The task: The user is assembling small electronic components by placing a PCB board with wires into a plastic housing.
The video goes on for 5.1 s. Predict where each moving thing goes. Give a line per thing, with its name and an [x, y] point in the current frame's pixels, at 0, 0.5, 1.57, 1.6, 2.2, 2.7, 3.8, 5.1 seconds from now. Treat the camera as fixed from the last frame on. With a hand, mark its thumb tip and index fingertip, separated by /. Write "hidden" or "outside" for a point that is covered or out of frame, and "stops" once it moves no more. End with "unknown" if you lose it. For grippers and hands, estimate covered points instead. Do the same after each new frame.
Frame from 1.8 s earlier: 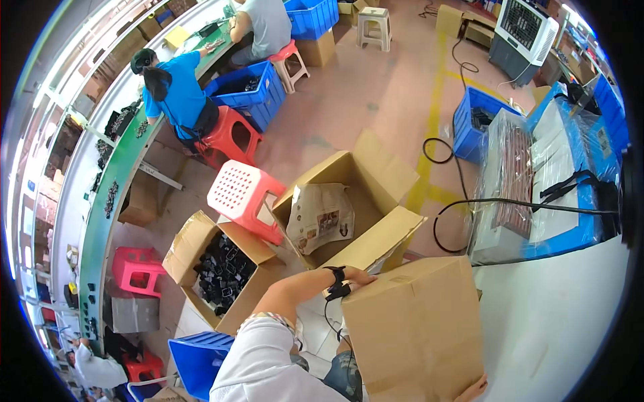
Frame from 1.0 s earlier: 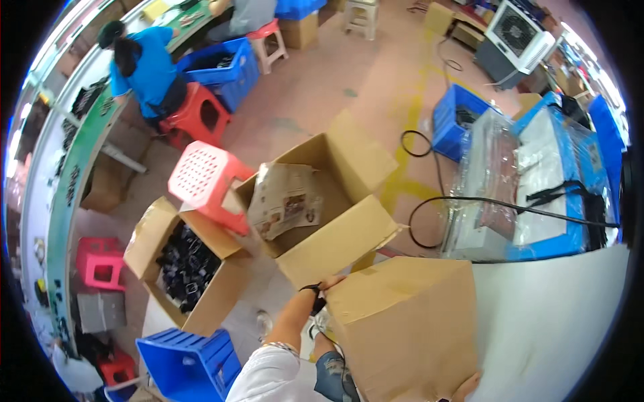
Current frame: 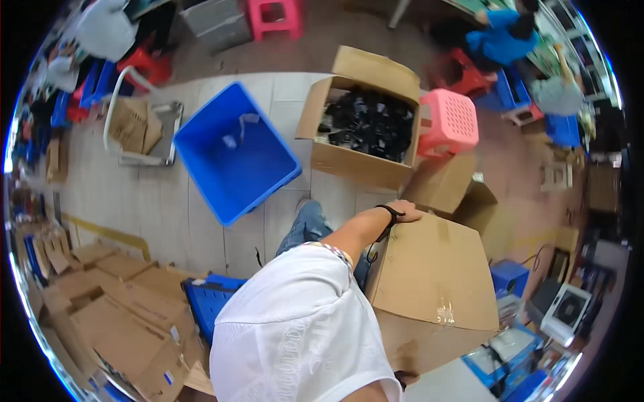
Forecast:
taped closed cardboard box: [433, 286] [424, 202] [381, 132] [382, 128] [302, 41] [284, 44] [295, 34] [297, 36]
left hand: [420, 217]/[409, 215] [363, 137]/[356, 145] [305, 107]/[307, 116] [302, 110]/[306, 119] [249, 86]/[253, 90] [246, 63]/[255, 68] [258, 62]/[254, 51] [304, 117]/[296, 123]
right hand: [470, 361]/[469, 358] [484, 284]/[474, 280] [488, 142]/[479, 146] [486, 131]/[478, 137] [366, 5]/[372, 13] [319, 36]/[324, 23] [317, 57]/[328, 54] [423, 183]/[427, 189]

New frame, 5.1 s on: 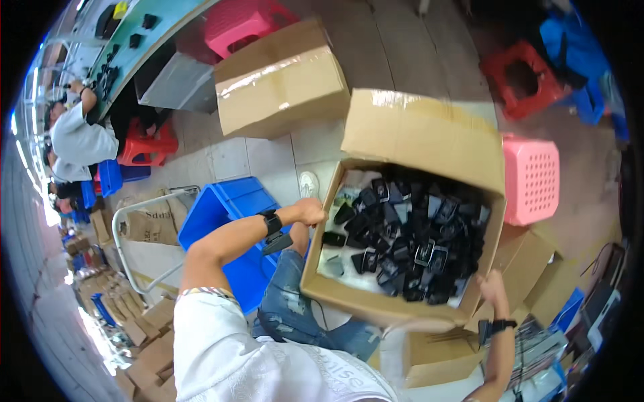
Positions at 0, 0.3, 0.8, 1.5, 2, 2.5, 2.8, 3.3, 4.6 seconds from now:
open cardboard box of black housings: [404, 231] [382, 229] [270, 76] [258, 48] [260, 53] [273, 70] [263, 58] [258, 53] [277, 45]
left hand: [324, 218]/[314, 226] [280, 209]/[272, 217] [183, 121]/[180, 134] [183, 104]/[171, 105] [267, 148]/[242, 154] [300, 167]/[277, 167] [282, 111]/[257, 126] [239, 137]/[231, 141] [284, 176]/[289, 195]
right hand: [478, 278]/[482, 280] [487, 306]/[492, 300] [416, 93]/[426, 93] [370, 45]/[398, 53] outside outside outside [353, 11]/[344, 2] [452, 172]/[452, 193]

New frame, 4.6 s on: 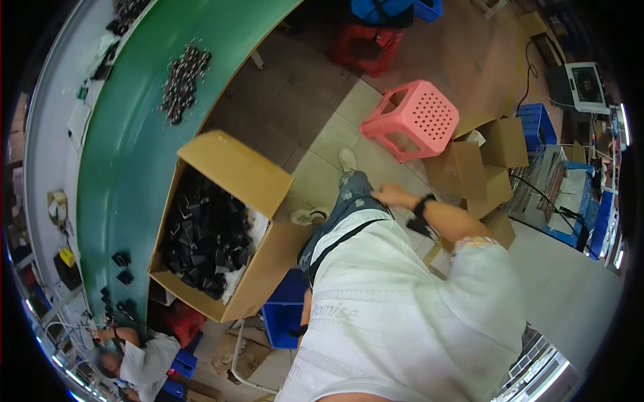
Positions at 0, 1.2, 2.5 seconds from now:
light pink perforated stool: [413, 121] [413, 121] [347, 86]
left hand: [294, 277]/[306, 280] [331, 181]/[327, 181] [353, 190]/[355, 190]
right hand: [369, 194]/[380, 199] [428, 117]/[426, 123] [337, 76]/[334, 66]

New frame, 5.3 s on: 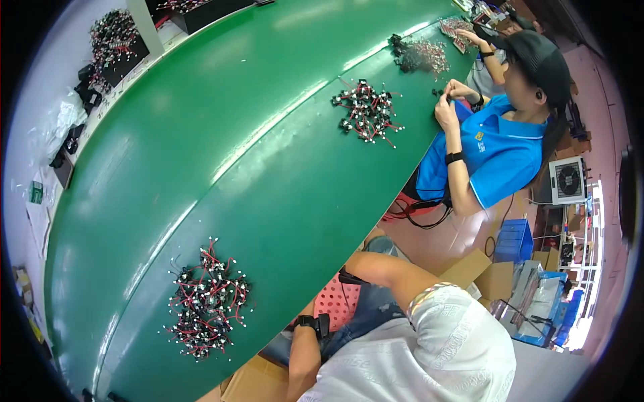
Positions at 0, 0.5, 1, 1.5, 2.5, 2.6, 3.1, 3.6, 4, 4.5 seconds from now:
handful of black plastic housings: hidden hidden hidden hidden outside outside outside outside [170, 395] [175, 389]
left hand: [313, 279]/[305, 279] [306, 277]/[298, 275] [325, 286]/[319, 283] outside [220, 400]/outside [218, 400]/outside [216, 401]/outside outside [174, 392]/[159, 389] outside
right hand: [326, 271]/[321, 252] [334, 269]/[326, 254] [356, 289]/[337, 289] [289, 282]/[279, 282] [287, 268]/[279, 266] [277, 278]/[262, 272] [226, 241]/[219, 240] [224, 220]/[218, 219] stops

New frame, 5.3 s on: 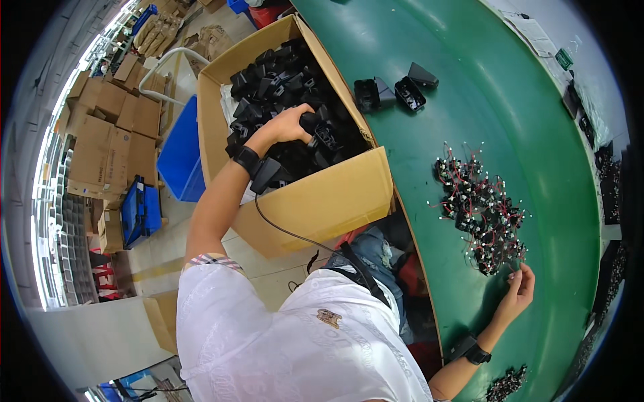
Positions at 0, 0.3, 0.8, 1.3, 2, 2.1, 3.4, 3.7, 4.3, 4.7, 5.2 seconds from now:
handful of black plastic housings: [312, 124] [306, 121] [307, 63] [396, 89] [402, 127] [402, 127] [402, 127] [402, 127] hidden hidden hidden
handful of black plastic housings: hidden hidden hidden hidden [327, 134] [329, 134] [334, 140] [335, 94] [395, 101] stops
left hand: [308, 141]/[313, 114] [307, 138]/[306, 114] [304, 94]/[302, 67] [380, 94]/[383, 56] [331, 157]/[329, 118] [333, 154]/[328, 119] [333, 163]/[329, 140] [341, 80]/[342, 73] [346, 59]/[340, 48] [326, 116]/[311, 82] [318, 130]/[318, 86]

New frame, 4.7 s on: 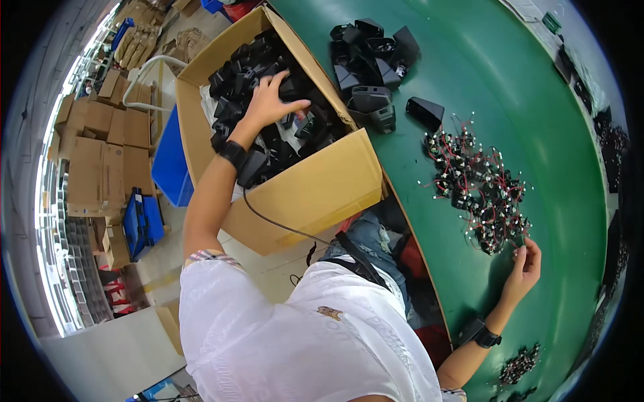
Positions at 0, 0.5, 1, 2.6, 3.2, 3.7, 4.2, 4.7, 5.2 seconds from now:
handful of black plastic housings: [290, 90] [293, 98] [292, 90] [348, 49] [353, 49] stops
handful of black plastic housings: hidden hidden hidden hidden [255, 91] [255, 91] [253, 99] [256, 133] [271, 136]
left hand: [304, 105]/[286, 72] [299, 120]/[294, 76] [298, 102]/[299, 71] [354, 71]/[359, 33] [265, 101]/[248, 74] [269, 105]/[261, 81] [259, 112]/[254, 89] [258, 120]/[251, 115] [278, 115]/[276, 114]

